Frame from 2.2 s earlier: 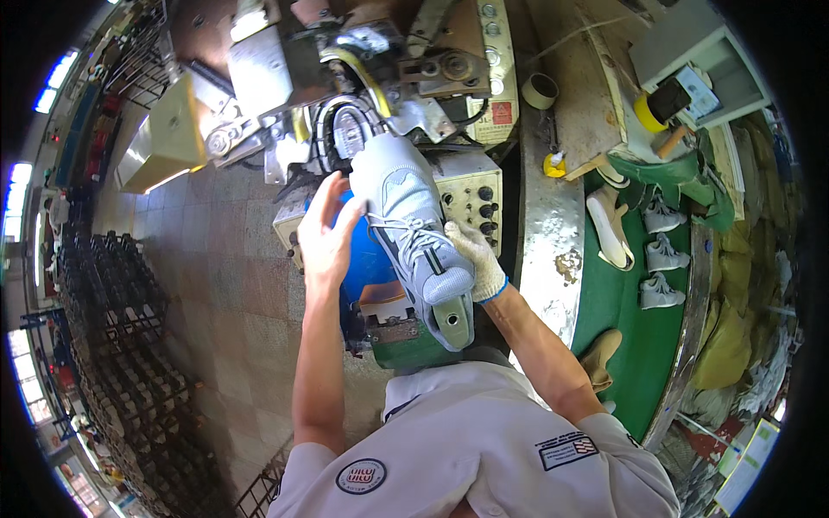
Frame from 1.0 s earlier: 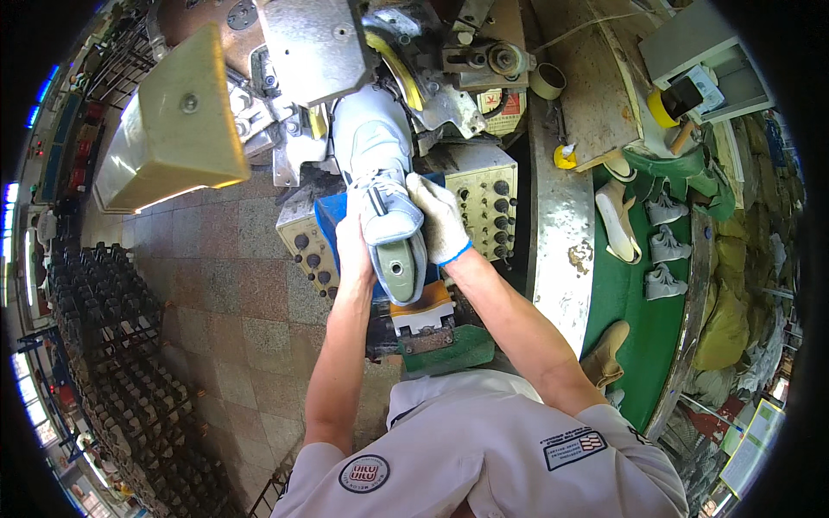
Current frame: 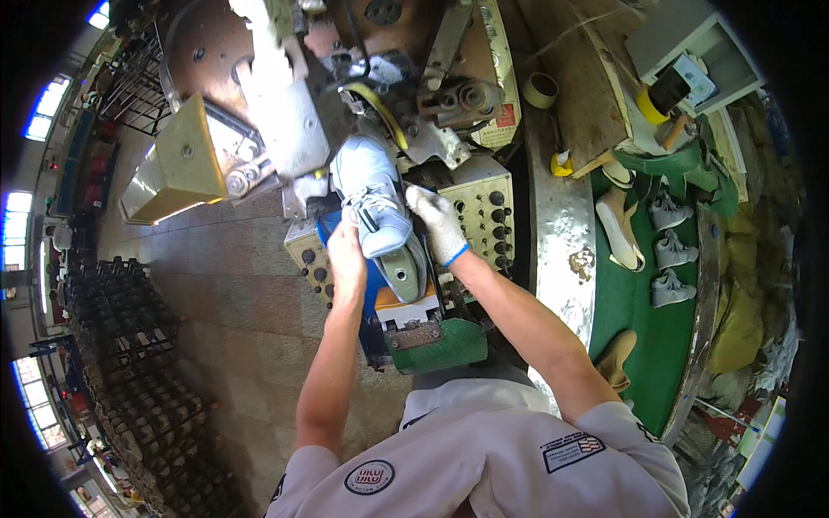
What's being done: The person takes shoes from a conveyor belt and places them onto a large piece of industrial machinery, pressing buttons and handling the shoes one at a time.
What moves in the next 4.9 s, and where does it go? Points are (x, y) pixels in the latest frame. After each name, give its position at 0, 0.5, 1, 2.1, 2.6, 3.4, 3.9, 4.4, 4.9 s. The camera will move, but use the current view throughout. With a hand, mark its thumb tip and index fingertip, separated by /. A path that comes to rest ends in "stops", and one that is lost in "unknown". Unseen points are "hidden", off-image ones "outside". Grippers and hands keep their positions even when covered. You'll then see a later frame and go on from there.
grey sneaker: (377, 214) (402, 239) (363, 262) (422, 286) hidden hidden hidden hidden hidden
tan boot: (619, 229) (619, 229) (619, 242) (513, 291) (463, 305) (482, 321) (478, 318) (441, 253) (428, 242)
left hand: (348, 218)/(364, 220) (397, 240)/(361, 223) (346, 253)/(324, 243) (432, 222)/(425, 203) (363, 204)/(379, 233) (427, 272)/(435, 261) (446, 231)/(415, 244) (343, 219)/(357, 212) (342, 168)/(352, 161)
right hand: (413, 192)/(403, 192) (595, 257)/(586, 256) (611, 219)/(595, 230) (532, 268)/(489, 281) (488, 284)/(442, 283) (462, 327)/(459, 264) (462, 327)/(456, 271) (460, 224)/(422, 238) (439, 214)/(424, 221)

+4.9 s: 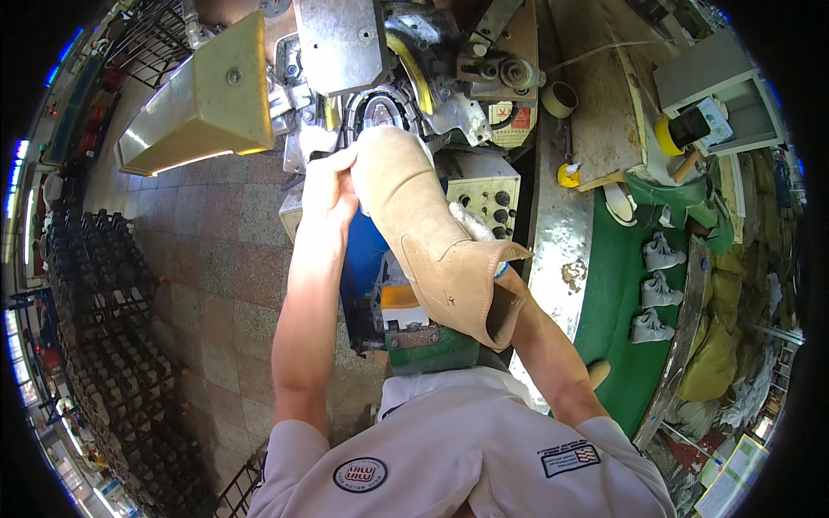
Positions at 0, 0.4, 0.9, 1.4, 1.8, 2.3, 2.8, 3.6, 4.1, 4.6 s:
grey sneaker: hidden hidden hidden hidden hidden hidden hidden hidden (365, 303) (512, 347)
tan boot: (430, 233) (406, 208) (393, 199) (383, 195) (376, 196) (381, 197) (388, 196) (396, 212) stops
left hand: (355, 144)/(366, 138) (356, 175)/(361, 167) (351, 179)/(385, 180) (347, 180)/(376, 180) (346, 183)/(373, 176) (344, 185)/(377, 187) (356, 184)/(381, 187) (396, 306)/(395, 297) (369, 326)/(359, 315) (422, 319)/(425, 312)
right hand: (448, 207)/(431, 212) (434, 178)/(420, 168) (414, 164)/(403, 161) (409, 149)/(419, 122) (401, 153)/(421, 120) (408, 158)/(417, 138) (417, 172)/(403, 179) (532, 261)/(524, 252) (533, 269)/(525, 254) (567, 292)/(517, 265)

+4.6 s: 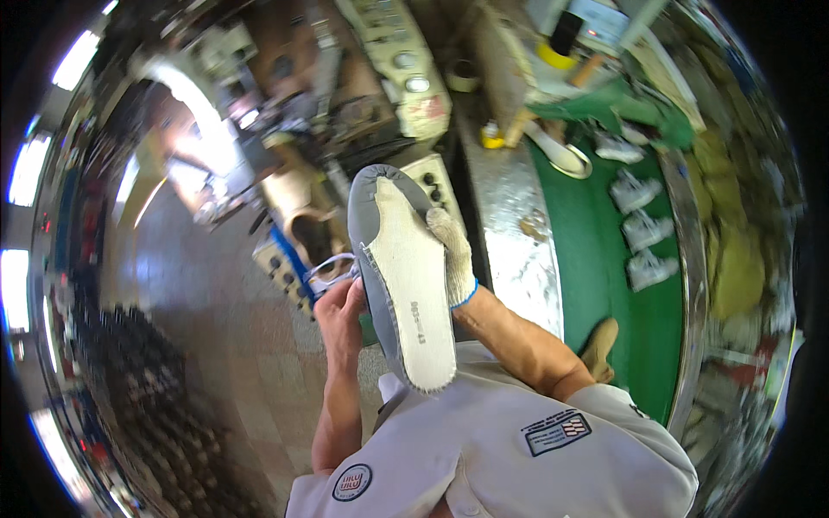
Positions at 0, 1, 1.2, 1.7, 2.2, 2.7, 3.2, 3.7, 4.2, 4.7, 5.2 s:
grey sneaker: (402, 276) (584, 301) stops
tan boot: (301, 207) (301, 207) (301, 207) (301, 207) hidden hidden hidden hidden (343, 302) (321, 318) (389, 269)
grey sneaker: (652, 271) (648, 271) (648, 277) (609, 260) (372, 219) (295, 196) (290, 192) (299, 194) (299, 211) (299, 211) hidden
left hand: (347, 286)/(356, 284) (479, 298)/(473, 296) (488, 305)/(482, 303) (488, 253)/(485, 248) (334, 212)/(334, 207) (284, 209)/(278, 201) (288, 208)/(312, 203) (295, 211)/(318, 204) (368, 280)/(352, 268) (304, 309)/(298, 300) (289, 248)/(283, 233)
right hand: (438, 212)/(391, 210) (633, 280)/(637, 299) (638, 274)/(638, 282) (601, 281)/(590, 262) (404, 200)/(387, 204) (324, 176)/(324, 174) (326, 177)/(318, 185) (334, 180)/(330, 184) (469, 234)/(468, 230) (464, 220)/(455, 212) (399, 219)/(370, 217)

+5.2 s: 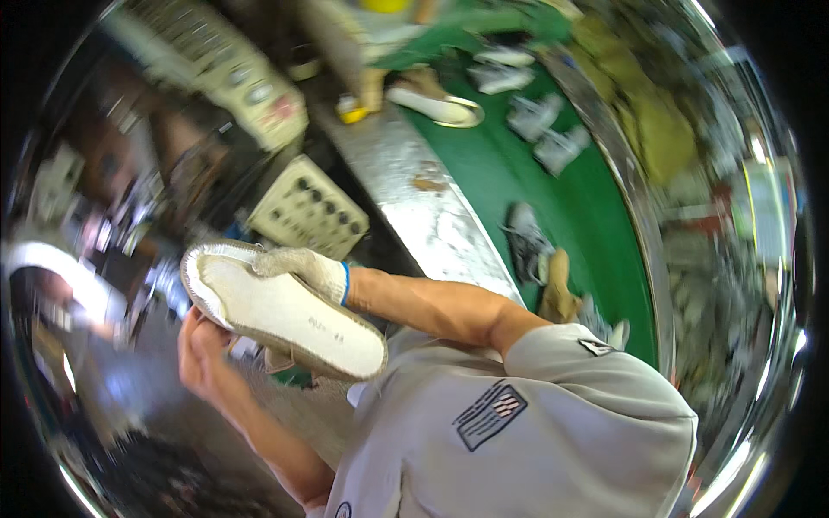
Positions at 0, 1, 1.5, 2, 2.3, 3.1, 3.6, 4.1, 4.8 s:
tan boot: (285, 311) (516, 302) (562, 298) stops
grey sneaker: hidden hidden hidden hidden hidden hidden hidden (271, 324) (250, 397)
grey sneaker: (560, 148) (561, 150) (544, 164) (359, 230) (238, 298) (185, 276) (191, 271) (203, 275) (203, 275)
left hand: (189, 342)/(181, 327) (271, 264)/(240, 254) (299, 230)/(284, 210) (292, 206)/(298, 208) (202, 291)/(204, 290) (188, 293)/(199, 274) (197, 286)/(204, 270) (297, 330)/(289, 334) (268, 407)/(257, 397)
right hand: (260, 268)/(239, 275) (545, 158)/(559, 174) (531, 188)/(517, 176) (371, 204)/(347, 209) (246, 254)/(240, 257) (185, 243)/(186, 246) (189, 237)/(193, 243) (367, 220)/(358, 219) (303, 259)/(291, 260)

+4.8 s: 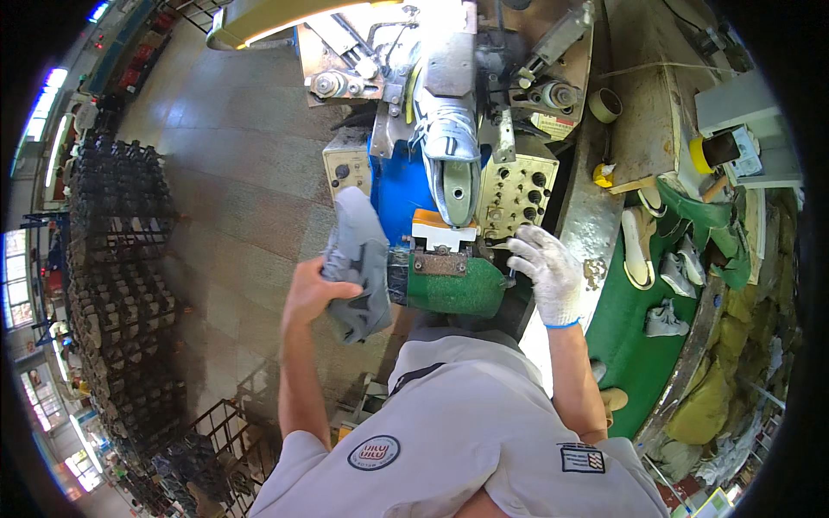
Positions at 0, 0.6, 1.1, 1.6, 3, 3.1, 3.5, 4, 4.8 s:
grey sneaker: (359, 265) (589, 304) (607, 398) stops
tan boot: (639, 246) (639, 246) (639, 246) (639, 246) (548, 293) (543, 293) (524, 272) (491, 191) (450, 143)
left hand: (361, 288)/(354, 268) (573, 253)/(568, 251) (578, 307)/(569, 294) (541, 305)/(533, 298) (562, 222)/(559, 211) (547, 228)/(546, 220) (514, 172)/(490, 175) (429, 130)/(433, 128) (416, 128)/(440, 133)
right hand: (552, 243)/(531, 228) (607, 271)/(592, 256) (625, 371)/(623, 377) (626, 272)/(607, 277) (554, 281)/(548, 242) (541, 282)/(535, 240) (522, 271)/(510, 234) (515, 169)/(480, 171) (474, 118)/(460, 118)

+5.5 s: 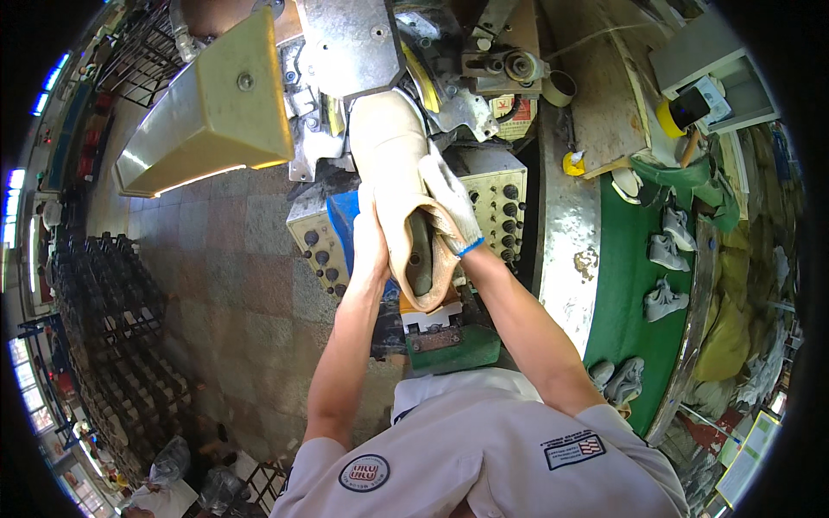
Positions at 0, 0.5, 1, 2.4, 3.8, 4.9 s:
grey sneaker: hidden hidden (395, 264) (561, 305) (605, 348) (605, 348)
grey sneaker: (665, 302) (665, 302) (665, 302) (665, 302) (670, 315) (459, 243)
tan boot: (403, 197) (405, 198) (413, 200) (413, 200) (632, 304) (639, 310)
left hand: (365, 189)/(394, 183) (372, 191)/(400, 190) (402, 284)/(382, 278) (430, 289)/(388, 261) (606, 318)/(611, 293) (400, 221)/(388, 204)
right hand: (427, 161)/(420, 145) (434, 170)/(422, 176) (545, 236)/(531, 222) (579, 292)/(554, 275) (655, 310)/(653, 318) (488, 223)/(468, 208)

